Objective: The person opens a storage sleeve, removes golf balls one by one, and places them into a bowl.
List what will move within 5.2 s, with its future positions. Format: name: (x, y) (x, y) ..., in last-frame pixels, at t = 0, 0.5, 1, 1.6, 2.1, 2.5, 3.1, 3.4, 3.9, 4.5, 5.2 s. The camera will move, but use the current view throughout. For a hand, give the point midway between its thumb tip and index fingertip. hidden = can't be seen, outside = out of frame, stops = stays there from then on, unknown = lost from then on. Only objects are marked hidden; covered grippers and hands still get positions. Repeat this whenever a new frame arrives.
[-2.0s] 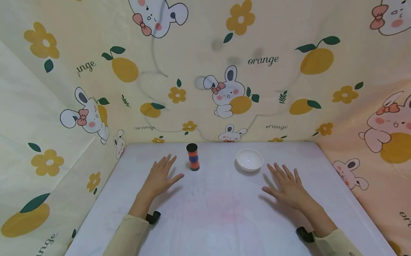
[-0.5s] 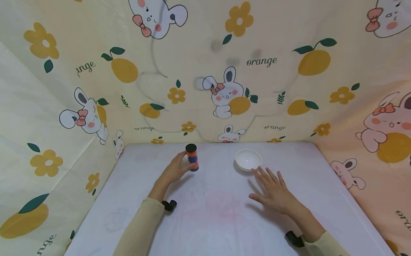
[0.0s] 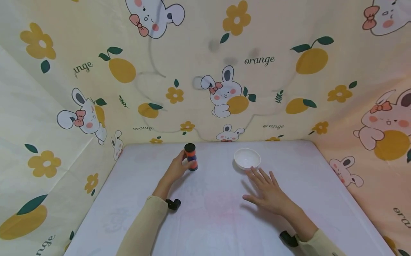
clear plastic storage tube: (191, 158) (192, 160) (194, 163) (200, 168) (203, 175) (205, 181) (208, 186) (208, 187) stops
black tube cap: (189, 147) (192, 149) (197, 152) (207, 162) (214, 171) (217, 177) (222, 183) (222, 184) (223, 187) stops
orange golf ball: (191, 153) (192, 155) (195, 158) (203, 166) (209, 173) (212, 179) (215, 185) (216, 186) stops
blue golf ball: (191, 159) (192, 161) (193, 165) (198, 170) (201, 177) (203, 182) (206, 187) (206, 187) stops
orange golf ball: (193, 166) (193, 168) (192, 171) (193, 174) (195, 180) (196, 184) (199, 188) (199, 189) stops
left hand: (197, 156) (199, 157) (202, 161) (208, 170) (212, 177) (213, 182) (216, 188) stops
right hand: (249, 183) (242, 183) (236, 182) (231, 181) (230, 179) (228, 181) (225, 185) (225, 186) (225, 188) (225, 187) (226, 191)

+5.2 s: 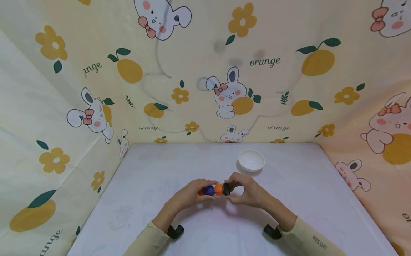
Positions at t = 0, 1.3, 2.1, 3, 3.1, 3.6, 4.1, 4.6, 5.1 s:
clear plastic storage tube: (211, 190) (211, 187) (213, 187) (211, 181) stops
black tube cap: (226, 189) (227, 185) (228, 185) (231, 179) (232, 179) (235, 184) (239, 189) (240, 194) (243, 198)
orange golf ball: (219, 189) (219, 186) (221, 185) (218, 180) stops
blue golf ball: (209, 191) (210, 187) (211, 187) (208, 182) stops
orange golf ball: (202, 191) (202, 189) (204, 188) (200, 183) stops
left hand: (220, 191) (220, 187) (222, 187) (219, 182) stops
right hand: (230, 192) (229, 188) (231, 187) (233, 180) (234, 180) (238, 185) (242, 189) (243, 195) (247, 197)

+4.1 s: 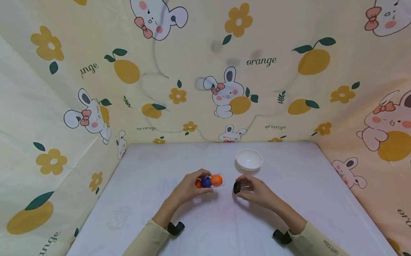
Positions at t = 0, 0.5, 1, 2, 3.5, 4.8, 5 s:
black tube cap: (237, 188) (238, 193) (242, 197) stops
orange golf ball: (217, 181) (217, 181) (218, 181) (220, 183) (218, 185) (226, 184) (227, 183)
right hand: (240, 188) (242, 194) (245, 196) (231, 184) stops

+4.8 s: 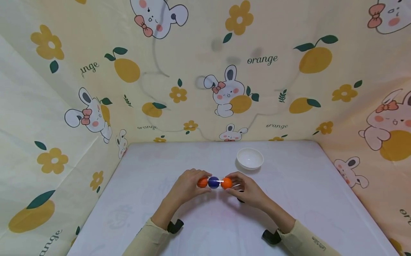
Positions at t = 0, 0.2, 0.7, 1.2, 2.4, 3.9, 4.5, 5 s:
orange golf ball: (227, 183) (227, 183) (234, 177) (245, 166) (247, 159) stops
right hand: (229, 185) (230, 184) (237, 178) (248, 168) (256, 160) (233, 178) (229, 184) (228, 184)

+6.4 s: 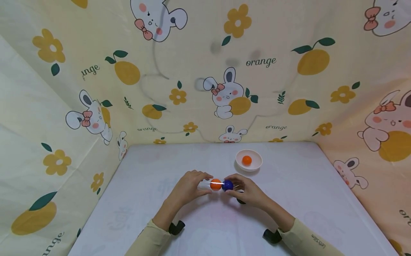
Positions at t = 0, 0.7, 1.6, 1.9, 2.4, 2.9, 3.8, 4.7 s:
blue golf ball: (227, 186) (228, 185) (242, 171) (247, 166) (251, 163) (251, 164) (243, 160) (243, 160)
right hand: (228, 186) (229, 185) (244, 171) (249, 167) (253, 163) (253, 163) (251, 167) (236, 177)

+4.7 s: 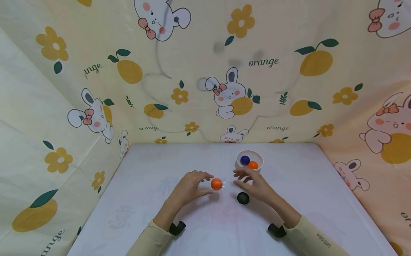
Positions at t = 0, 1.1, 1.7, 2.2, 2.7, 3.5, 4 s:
orange golf ball: (216, 184) (217, 185) (217, 185) (221, 185) (224, 185) (228, 187) (233, 181)
right hand: (237, 178) (229, 186) (229, 186) (228, 186) (228, 185) (229, 188) (233, 182)

